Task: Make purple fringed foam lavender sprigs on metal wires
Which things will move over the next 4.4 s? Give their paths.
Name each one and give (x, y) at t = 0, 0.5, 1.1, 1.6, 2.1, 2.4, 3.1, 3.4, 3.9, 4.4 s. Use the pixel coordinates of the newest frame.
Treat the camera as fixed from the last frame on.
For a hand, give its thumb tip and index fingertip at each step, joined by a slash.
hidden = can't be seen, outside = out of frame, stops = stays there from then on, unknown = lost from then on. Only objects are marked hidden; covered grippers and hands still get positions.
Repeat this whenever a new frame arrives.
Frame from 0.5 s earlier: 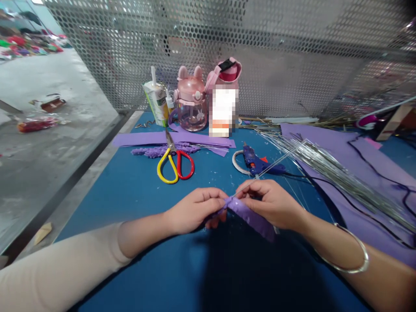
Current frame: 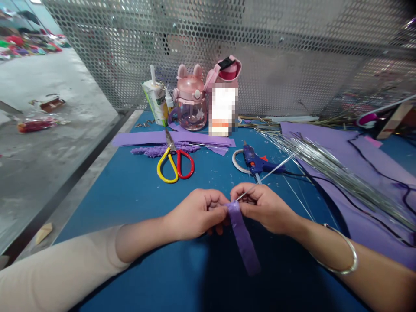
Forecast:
purple fringed foam strip on metal wire: (233, 208) (225, 196) (228, 192) (226, 191) (227, 204) (225, 203) (225, 208) (226, 198) stops
left hand: (232, 212)/(230, 217) (216, 191)/(225, 177) (224, 191)/(226, 190) (218, 195)/(223, 185) (226, 191)/(219, 196) (224, 187)/(228, 202) (226, 203)/(226, 215) (223, 184)/(228, 194) (212, 177)/(211, 187) (212, 179)/(218, 182)
right hand: (232, 207)/(232, 203) (243, 205)/(226, 202) (240, 207)/(226, 199) (238, 196)/(228, 189) (239, 188)/(236, 192) (235, 193)/(231, 200) (237, 196)/(231, 205) (239, 188)/(234, 195) stops

